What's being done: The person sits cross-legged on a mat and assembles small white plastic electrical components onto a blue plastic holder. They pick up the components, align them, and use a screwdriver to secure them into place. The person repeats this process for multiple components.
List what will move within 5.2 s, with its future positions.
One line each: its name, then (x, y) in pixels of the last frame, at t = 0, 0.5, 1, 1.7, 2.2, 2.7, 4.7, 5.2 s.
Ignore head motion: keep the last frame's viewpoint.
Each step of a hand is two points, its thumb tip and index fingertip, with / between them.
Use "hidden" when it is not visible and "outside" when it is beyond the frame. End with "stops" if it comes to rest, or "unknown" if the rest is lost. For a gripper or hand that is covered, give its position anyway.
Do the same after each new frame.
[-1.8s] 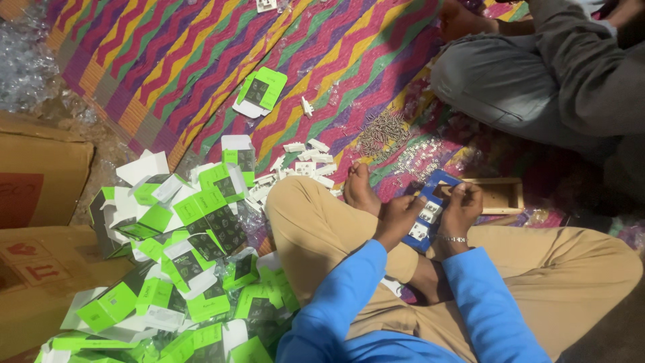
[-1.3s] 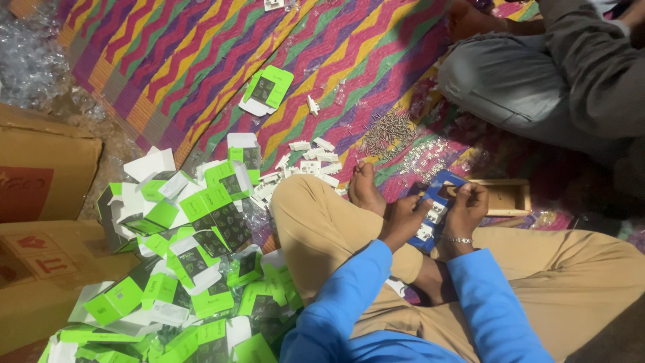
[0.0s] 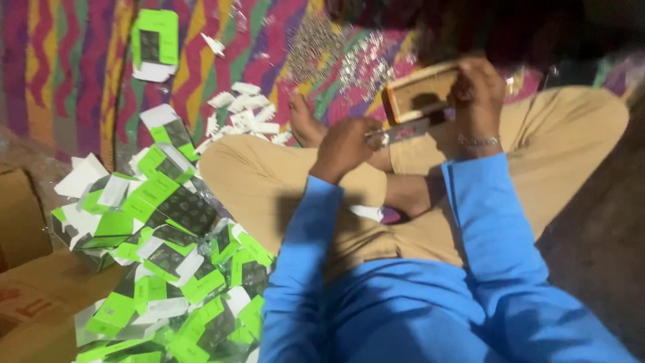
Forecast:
blue plastic switch plate with white components: (401, 131) (383, 134) (383, 132) (386, 132) (383, 134) (378, 133) (376, 139) (393, 129)
left hand: (380, 141)/(380, 133) (373, 140)/(372, 129) (376, 137)/(374, 130) (375, 135)/(377, 128) (373, 134)/(375, 127) (370, 122)/(362, 121) unknown
right hand: (466, 68)/(462, 68) (392, 144)/(389, 126) (395, 138)/(385, 126) (395, 136)/(383, 125) (393, 135)/(387, 125) (394, 129)/(393, 124) (373, 152)/(371, 148) (415, 124)/(412, 119)

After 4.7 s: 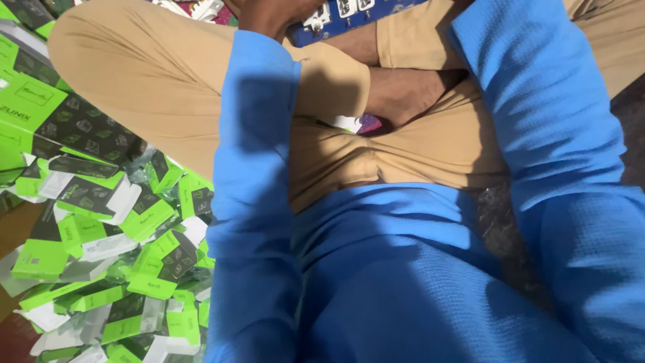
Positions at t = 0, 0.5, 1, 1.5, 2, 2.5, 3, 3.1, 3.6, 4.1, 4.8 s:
blue plastic switch plate with white components: (353, 10) outside (371, 15) outside outside outside outside outside outside outside outside
wooden-handled screwdriver: hidden hidden hidden hidden hidden hidden outside outside (383, 30) (379, 21) (384, 27)
right hand: (347, 31)/(346, 24) outside outside outside outside outside outside outside (393, 60)/(391, 22) (393, 51)/(389, 15) (394, 67)/(386, 30)

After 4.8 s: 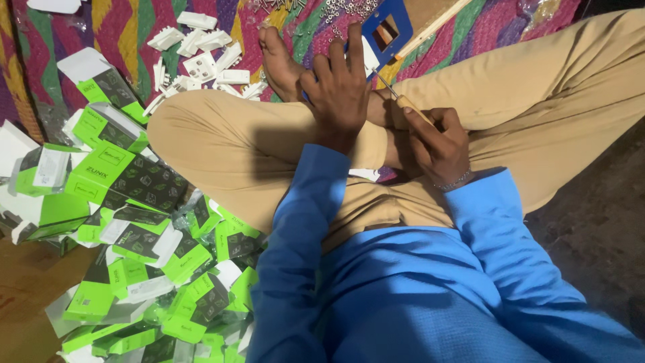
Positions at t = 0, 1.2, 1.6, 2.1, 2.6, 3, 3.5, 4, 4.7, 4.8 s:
blue plastic switch plate with white components: (371, 48) (377, 55) (377, 56) (380, 57) (383, 57) (385, 59) stops
left hand: (351, 66)/(350, 21) (349, 64)/(357, 26) (353, 65)/(361, 26) (384, 81)/(363, 24) (379, 77)/(368, 25) (375, 69)/(372, 27) (366, 67)/(369, 27) (367, 70)/(372, 30) stops
right hand: (415, 135)/(409, 109) (417, 129)/(413, 105) (421, 119)/(422, 99) (423, 122)/(423, 105) (422, 124)/(418, 104) (423, 114)/(424, 99) (408, 115)/(417, 102) (410, 105)/(418, 102) (406, 104)/(417, 98) (405, 110)/(420, 91)

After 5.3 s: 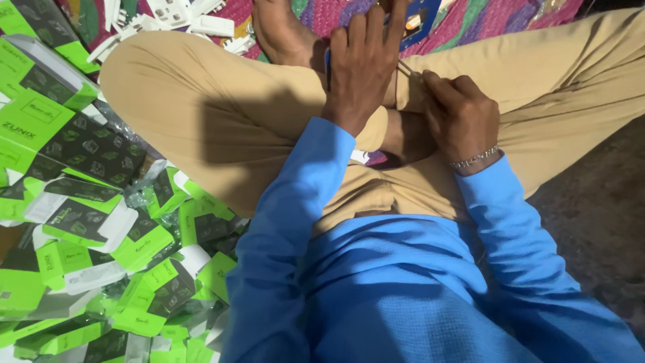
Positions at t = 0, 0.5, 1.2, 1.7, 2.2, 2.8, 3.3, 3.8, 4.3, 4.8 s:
blue plastic switch plate with white components: (405, 30) (406, 33) (405, 34) (385, 1) (397, 14) (397, 13) (399, 3) (395, 12) (402, 12) (407, 15)
wooden-handled screwdriver: (418, 78) (414, 78) (418, 83) outside (509, 3) (509, 3) (485, 13) outside (443, 69) (441, 76)
left hand: (379, 38)/outside (382, 38)/outside (384, 43)/outside (401, 38)/outside (406, 43)/outside (404, 49)/outside (400, 31)/outside (402, 44)/outside (405, 49)/outside (405, 49)/outside
right hand: (425, 96)/(425, 73) (420, 95)/(421, 73) (425, 88)/(433, 70) (497, 19)/outside (400, 44)/(404, 29) (399, 41)/(401, 32) outside outside (457, 93)/(456, 70) (449, 94)/(452, 69)

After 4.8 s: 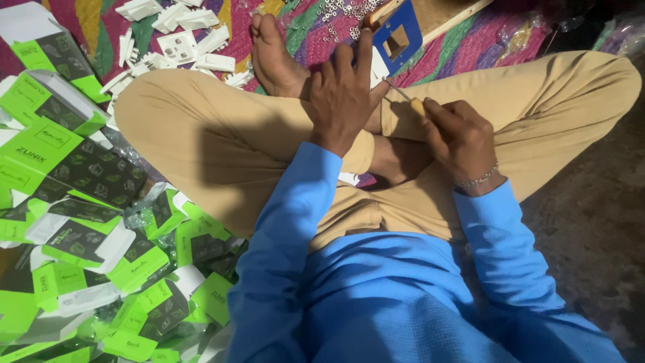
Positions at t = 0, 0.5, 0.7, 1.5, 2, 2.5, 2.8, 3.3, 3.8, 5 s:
right hand: (427, 121)/(428, 100) (423, 118)/(426, 104) (419, 117)/(427, 101) (419, 107)/(426, 100) (418, 111)/(427, 101) stops

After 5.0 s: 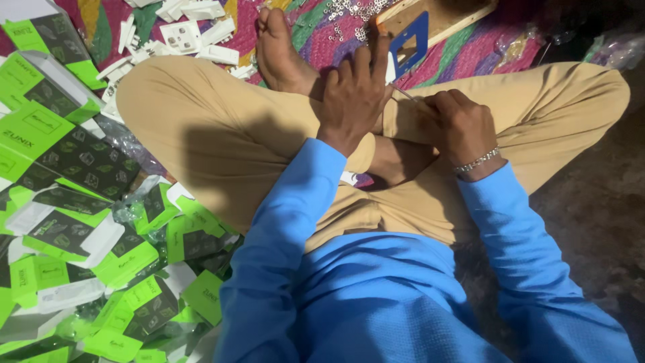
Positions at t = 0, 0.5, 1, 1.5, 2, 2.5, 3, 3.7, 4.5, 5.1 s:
wooden-handled screwdriver: (421, 105) (417, 102) (420, 103) (417, 100) (415, 93) (412, 92) (407, 92) (416, 99) (420, 104) (418, 104)
right hand: (420, 114)/(428, 101) (418, 113)/(430, 96) (418, 110)/(426, 96) (418, 114)/(420, 96) (415, 113)/(425, 86) (417, 108)/(418, 89) (417, 105)/(425, 81) (420, 114)/(426, 96) (419, 111)/(424, 102) (417, 115)/(424, 102)

